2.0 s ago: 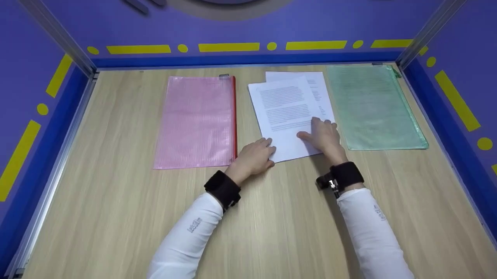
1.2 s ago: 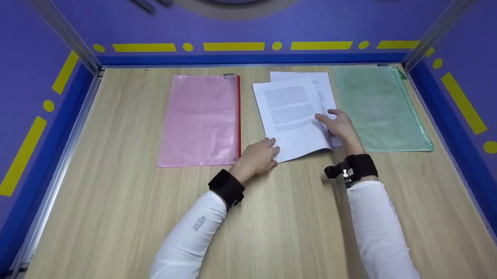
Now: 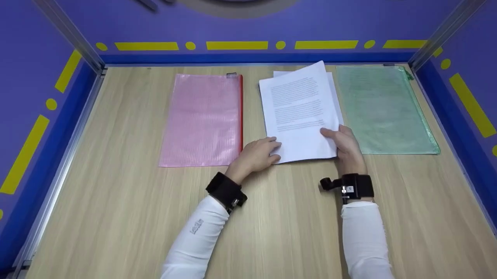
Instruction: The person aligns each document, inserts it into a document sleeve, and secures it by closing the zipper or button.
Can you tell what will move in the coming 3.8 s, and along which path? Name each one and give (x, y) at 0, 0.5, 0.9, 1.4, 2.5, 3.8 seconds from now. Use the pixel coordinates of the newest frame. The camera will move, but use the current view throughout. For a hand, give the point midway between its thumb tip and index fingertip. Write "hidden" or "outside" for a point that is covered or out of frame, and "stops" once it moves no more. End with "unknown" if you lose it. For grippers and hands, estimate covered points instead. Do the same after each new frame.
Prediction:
white printed document: (301, 115) (298, 100) (288, 100) (274, 102) (288, 98) (298, 100)
left hand: (283, 153) (267, 131) (257, 126) (250, 127) (254, 127) (244, 139)
right hand: (323, 131) (319, 121) (311, 121) (298, 124) (313, 123) (321, 123)

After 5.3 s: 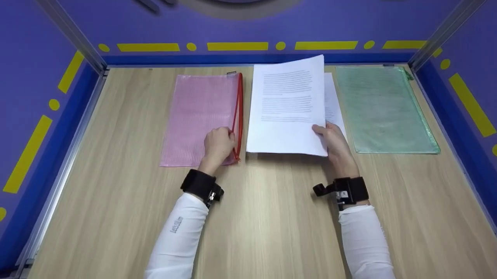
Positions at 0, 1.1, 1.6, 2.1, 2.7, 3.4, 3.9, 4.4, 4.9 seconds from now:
white printed document: hidden (283, 119) (272, 115) (269, 109) (268, 105) (266, 105) (265, 103) (261, 106) (255, 113)

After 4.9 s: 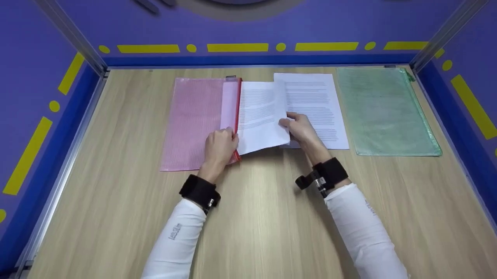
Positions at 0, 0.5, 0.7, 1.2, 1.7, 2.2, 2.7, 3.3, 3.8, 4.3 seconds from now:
white printed document: (256, 115) (253, 115) (249, 116) (238, 116) (229, 117) (220, 117) (214, 118) stops
pink sleeve with red zipper: (203, 122) (203, 123) (204, 122) (206, 122) (207, 121) (209, 121) (213, 121) stops
left hand: (236, 140) (237, 141) (239, 141) (239, 140) (241, 140) (243, 139) (246, 138) (245, 137) (248, 138) (251, 143)
right hand: (282, 123) (286, 132) (282, 133) (272, 133) (263, 134) (256, 133) (250, 135) (248, 133) (277, 127) (288, 131)

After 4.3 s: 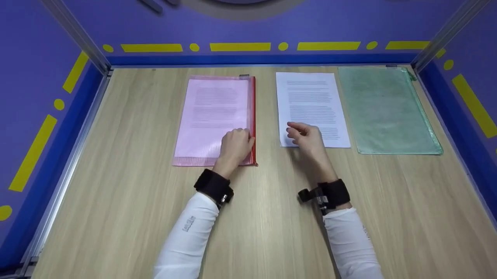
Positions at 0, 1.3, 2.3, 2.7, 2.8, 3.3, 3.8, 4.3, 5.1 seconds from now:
left hand: (253, 141) (253, 161) (248, 142) (250, 136) (253, 139) (253, 141) stops
right hand: (290, 129) (287, 133) (282, 135) (275, 138) (273, 138) (263, 143) (256, 144) (259, 142) (262, 140)

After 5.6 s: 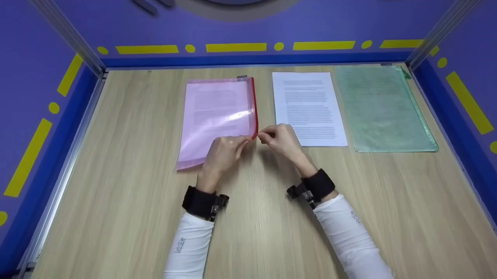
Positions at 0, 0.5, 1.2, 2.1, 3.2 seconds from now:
white printed document: (217, 117) (224, 115) (232, 107) (243, 104) (243, 105)
pink sleeve with red zipper: (220, 119) (226, 117) (234, 109) (244, 105) (244, 107)
left hand: (252, 143) (252, 142) (237, 134) (220, 130) (208, 127)
right hand: (261, 139) (266, 132) (271, 120) (292, 113) (312, 110)

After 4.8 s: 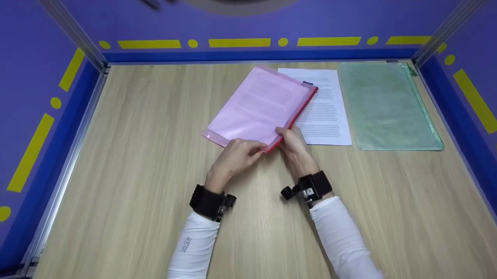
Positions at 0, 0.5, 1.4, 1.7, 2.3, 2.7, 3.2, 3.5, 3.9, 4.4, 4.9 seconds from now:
white printed document: (260, 108) (268, 108) (257, 100) (246, 92) (234, 109) (231, 115) (231, 115) (229, 115) (227, 114) (219, 115) (212, 115)
pink sleeve with red zipper: (262, 109) (269, 111) (259, 101) (247, 94) (237, 110) (233, 116) (233, 117) (231, 116) (229, 116) (221, 117) (215, 117)
left hand: (267, 153) (237, 134) (219, 125) (212, 124) (205, 133) (201, 137) (226, 140) (247, 148) (250, 150) (242, 152) (235, 150)
right hand: (279, 128) (287, 127) (284, 123) (281, 125) (273, 134) (271, 134) (267, 143) (266, 152) (265, 156) (256, 154) (249, 154)

